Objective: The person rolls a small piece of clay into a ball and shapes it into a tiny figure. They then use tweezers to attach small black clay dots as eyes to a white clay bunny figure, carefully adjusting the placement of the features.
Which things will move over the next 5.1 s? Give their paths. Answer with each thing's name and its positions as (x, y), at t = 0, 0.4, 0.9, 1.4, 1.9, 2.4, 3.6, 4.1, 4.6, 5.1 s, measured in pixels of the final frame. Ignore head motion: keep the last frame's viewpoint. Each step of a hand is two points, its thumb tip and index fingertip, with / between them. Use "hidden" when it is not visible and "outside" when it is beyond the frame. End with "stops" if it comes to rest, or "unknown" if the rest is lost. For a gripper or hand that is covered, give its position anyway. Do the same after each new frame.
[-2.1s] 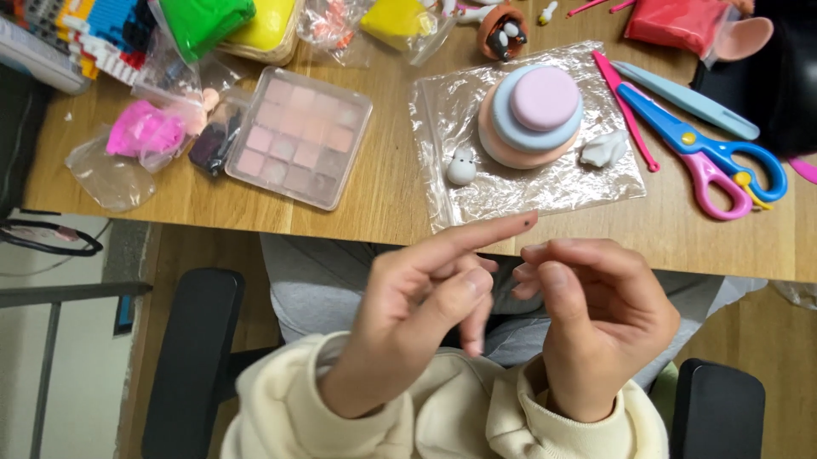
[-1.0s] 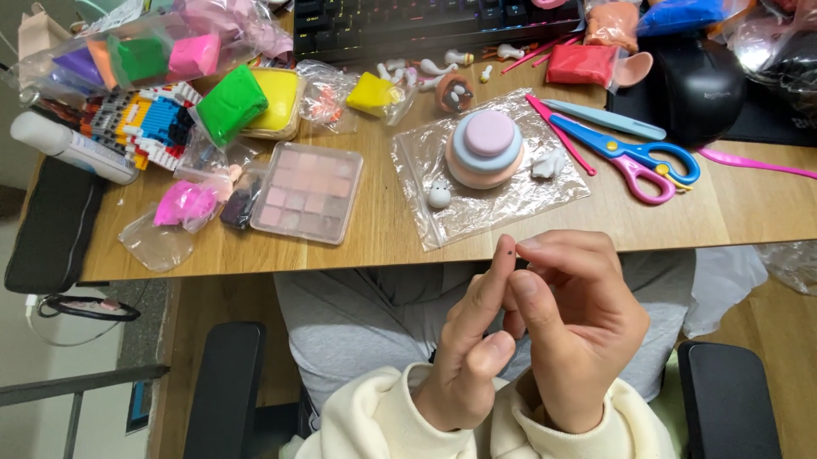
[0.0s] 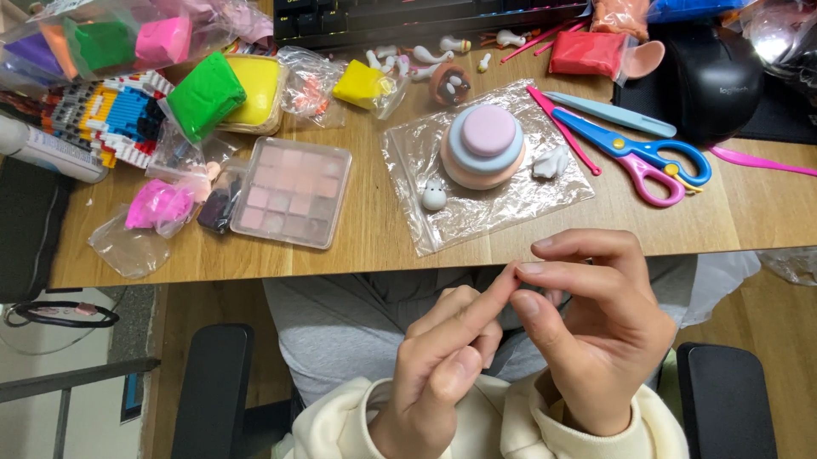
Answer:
tiny black clay dot: (516, 274) (519, 287) (525, 292) (486, 257) (478, 266) (512, 270) (491, 234) (461, 209) (465, 216) (470, 222)
left hand: (472, 346)/(511, 273) (458, 341)/(516, 287) (457, 339)/(517, 292) (482, 349)/(485, 251) (492, 355)/(476, 258) (458, 333)/(506, 267) (498, 333)/(489, 234) (481, 299)/(465, 206) (477, 280)/(478, 207) (481, 313)/(470, 216)
right hand: (522, 289)/(533, 270) (527, 293)/(536, 282) (532, 294)/(546, 280) (525, 280)/(535, 268) (473, 279)/(495, 266) (515, 278)/(523, 252) (559, 206)/(562, 204) (593, 135)/(594, 133) (585, 146)/(594, 143) (625, 117)/(638, 95)

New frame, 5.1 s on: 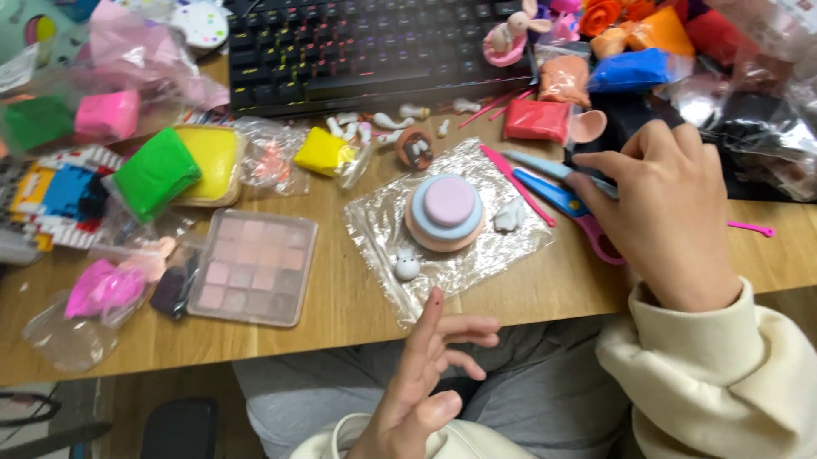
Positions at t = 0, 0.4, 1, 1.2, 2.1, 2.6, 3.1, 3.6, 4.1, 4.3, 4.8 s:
light blue tweezers: (571, 175) (624, 121) (578, 341) (562, 344) (592, 320) (475, 334) (497, 338) (552, 330) (521, 324) (510, 318) (512, 315)
tiny black clay dot: (437, 301) (439, 300) (429, 302) (428, 322) (435, 311) (440, 318) (436, 306) (419, 288) (423, 302) (423, 299) (418, 295)
left hand: (453, 396)/(436, 294) (464, 405)/(436, 295) (479, 398)/(423, 299) (479, 404)/(418, 318) (416, 339)/(438, 312) (415, 341)/(443, 314) (414, 343)/(439, 306) (429, 386)/(421, 285) (455, 395)/(420, 294) (453, 394)/(419, 291) (448, 386)/(415, 287)
right hand: (573, 179)/(583, 159) (628, 162)/(655, 152) (621, 339)/(580, 320) (592, 347)/(578, 326) (571, 340)/(543, 334) (483, 345)/(478, 353) (498, 330)/(488, 344) (571, 327)/(541, 318) (543, 317)/(532, 311) (533, 314)/(521, 308) (534, 313)/(524, 306)

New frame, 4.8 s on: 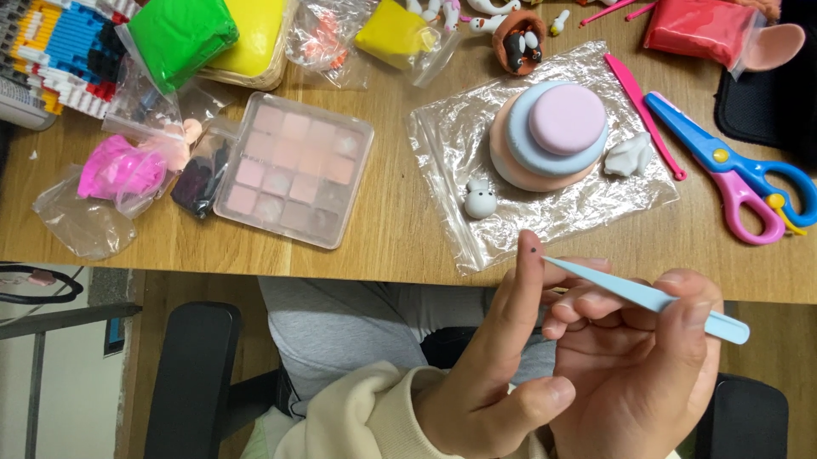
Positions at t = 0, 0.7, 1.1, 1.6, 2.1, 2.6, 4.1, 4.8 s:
light blue tweezers: (647, 296) (616, 317) (631, 332) (622, 386) (637, 380) (682, 341) (685, 343) (677, 336)
tiny black clay dot: (534, 250) (443, 249) hidden hidden hidden (497, 268) (566, 286) (571, 286)
left hand: (560, 376)/(529, 238) (527, 320)/(450, 238) (527, 319)/(453, 250) (506, 315)/(438, 268) (499, 316)/(453, 263) (538, 337)/(519, 302) (583, 420)/(564, 279) (586, 414)/(571, 281)
right hand: (694, 302)/(661, 287) (617, 330)/(623, 297) (614, 344)/(634, 316) (594, 380)/(643, 383) (617, 391)/(655, 372) (657, 352)/(656, 325) (730, 349)/(674, 323) (720, 338)/(668, 312)

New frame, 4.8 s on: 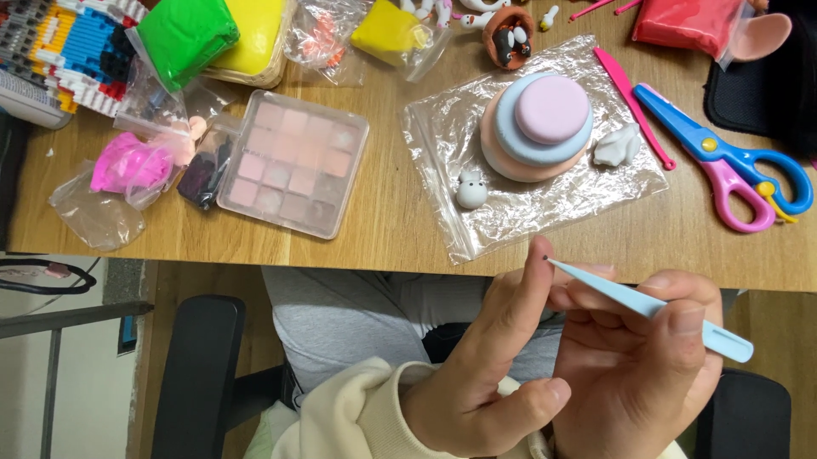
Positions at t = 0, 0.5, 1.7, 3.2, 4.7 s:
light blue tweezers: (651, 307) (650, 304) (673, 248) (602, 204) (607, 205)
tiny black clay dot: (545, 258) (546, 256) (547, 223) (491, 225) (492, 228)
left hand: (559, 379)/(543, 251) (558, 380)/(543, 253) (487, 201)/(439, 144) (490, 213)/(429, 181) (494, 217)/(432, 184)
right hand: (688, 306)/(645, 287) (689, 301)/(644, 285) (676, 233)/(664, 234) (600, 196)/(594, 192) (603, 198)/(597, 193)

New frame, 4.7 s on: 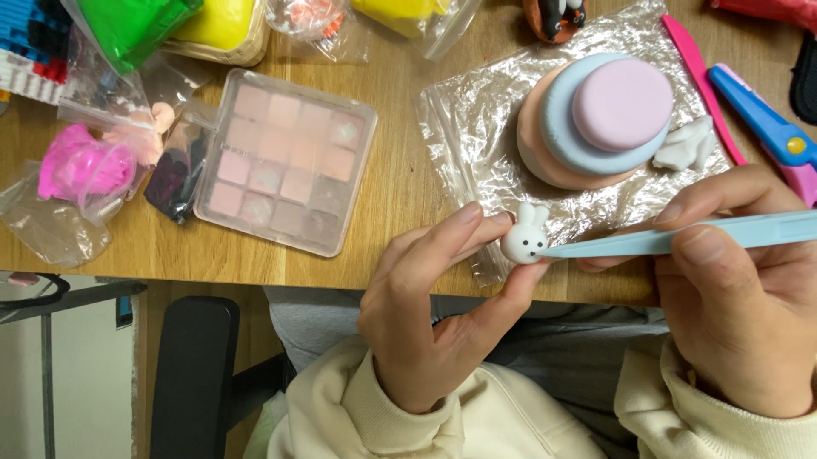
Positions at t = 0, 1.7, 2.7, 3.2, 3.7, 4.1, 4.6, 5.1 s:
light blue tweezers: (689, 238) (679, 231) (677, 238) (669, 238) (666, 240) stops
white clay bunny head: (525, 238) hidden (504, 242) stops
tiny black clay dot: (532, 254) hidden (512, 258) stops
right hand: (690, 233)/(672, 217) (662, 222)/(654, 219) (669, 226)/(653, 222) (669, 230)/(651, 214) stops

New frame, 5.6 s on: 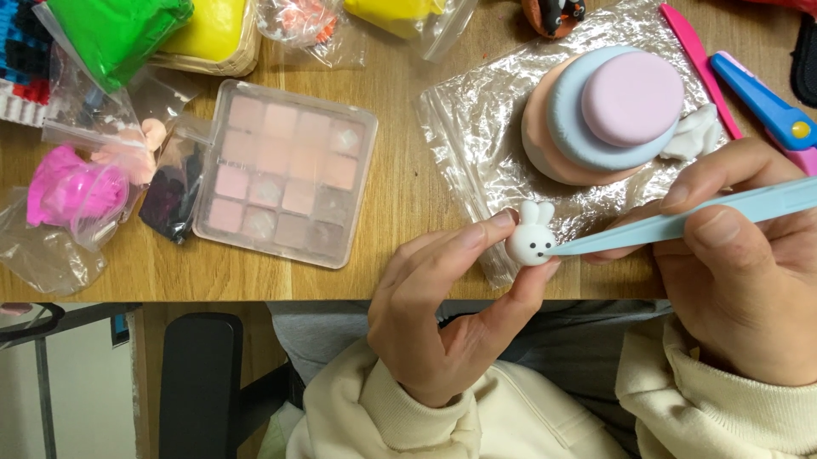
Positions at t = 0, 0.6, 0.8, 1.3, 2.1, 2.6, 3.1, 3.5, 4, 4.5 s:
light blue tweezers: (689, 224) (689, 224) (688, 225) (688, 222) (690, 223) (688, 224) (687, 223) (688, 224) (729, 241) (754, 328)
white clay bunny head: (532, 240) (533, 239) (532, 240) (533, 238) (532, 238) (529, 238) (529, 238) (531, 238) (529, 236) (567, 304)
tiny black clay dot: (540, 254) (540, 255) (540, 255) (540, 254) (539, 252) (539, 253) (539, 252) (539, 252) (537, 249) (577, 323)
left hand: (552, 246)/(480, 237) (551, 245)/(480, 236) (552, 245)/(481, 238) (550, 247)/(484, 239) (550, 245)/(485, 237) (550, 247)/(483, 238) (548, 247)/(484, 239) (549, 247)/(484, 239) (547, 245)/(477, 238) (584, 313)/(497, 312)
right hand: (699, 211)/(674, 199) (702, 216)/(676, 198) (699, 215)/(676, 200) (698, 213)/(676, 199) (695, 214)/(676, 198) (698, 215)/(677, 197) (693, 214)/(673, 199) (694, 213)/(675, 198) (776, 237)/(732, 216) (599, 357)/(708, 315)

